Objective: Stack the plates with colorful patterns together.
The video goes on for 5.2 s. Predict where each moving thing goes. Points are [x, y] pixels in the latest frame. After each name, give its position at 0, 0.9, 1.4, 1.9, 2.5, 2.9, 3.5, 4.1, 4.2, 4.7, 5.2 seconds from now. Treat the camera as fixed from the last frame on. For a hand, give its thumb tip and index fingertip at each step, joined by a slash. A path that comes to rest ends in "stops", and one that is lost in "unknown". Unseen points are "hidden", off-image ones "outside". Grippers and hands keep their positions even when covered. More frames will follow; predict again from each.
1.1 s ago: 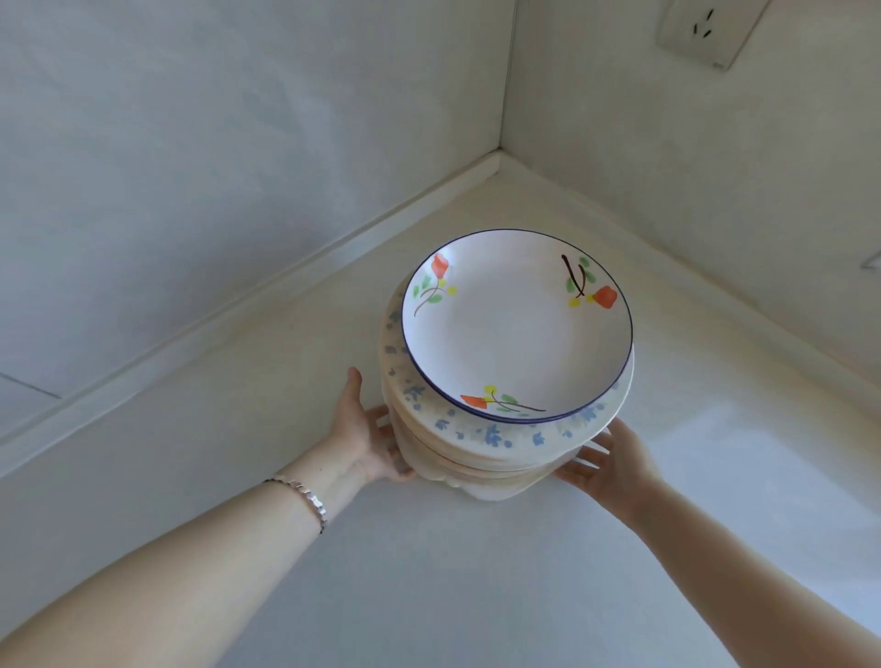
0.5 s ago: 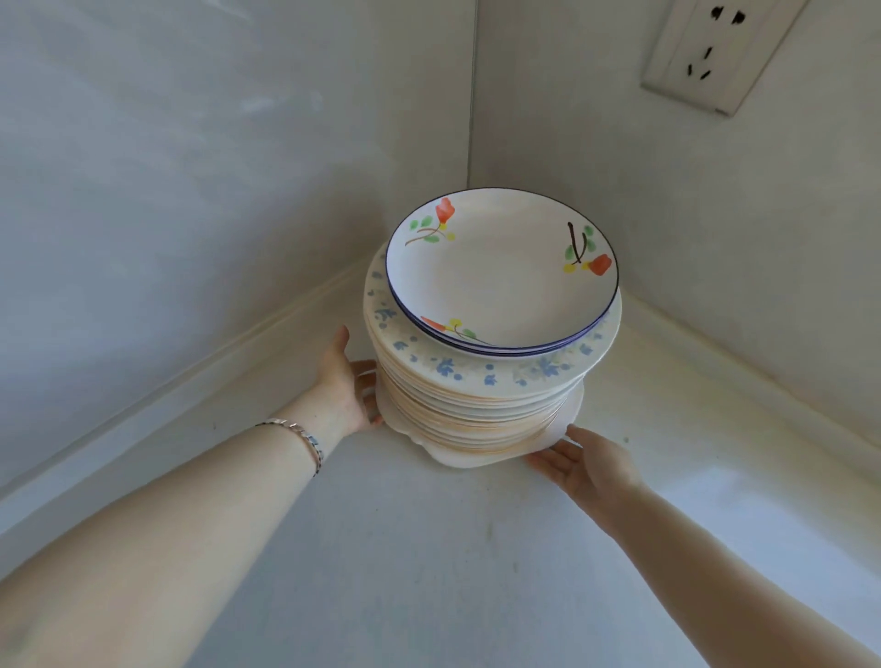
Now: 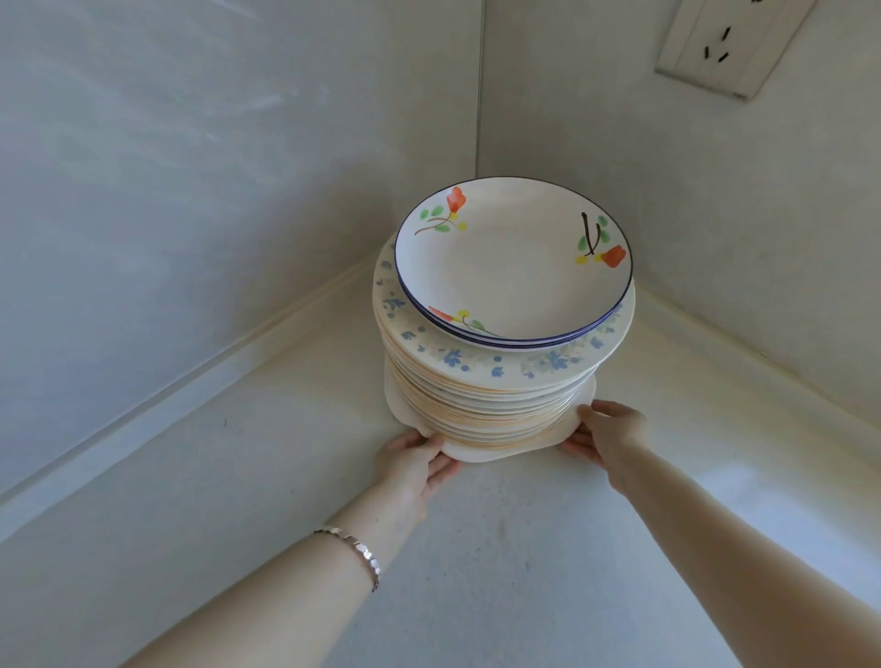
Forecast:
stack of plates with floral patterns: [504, 320] [499, 275] [496, 255] [490, 258] [489, 251] [487, 253] [484, 253] [483, 255] [485, 257] [482, 252] [482, 240]
left hand: [447, 441]/[445, 432] [453, 392]/[451, 383] [403, 334]/[395, 327] [416, 340]/[422, 337] [403, 335]/[402, 326] [410, 336]/[409, 324] [372, 160]/[417, 190] [375, 161]/[397, 193] [385, 146]/[391, 183] [392, 177]/[401, 197] [396, 149]/[387, 167]
right hand: [579, 409]/[573, 404] [566, 354]/[561, 352] [528, 363]/[518, 359] [541, 343]/[539, 340] [531, 345]/[530, 345] [533, 343]/[533, 341] [593, 178]/[545, 202] [578, 184]/[560, 201] [593, 157]/[585, 182] [576, 178]/[559, 204] [600, 187]/[596, 209]

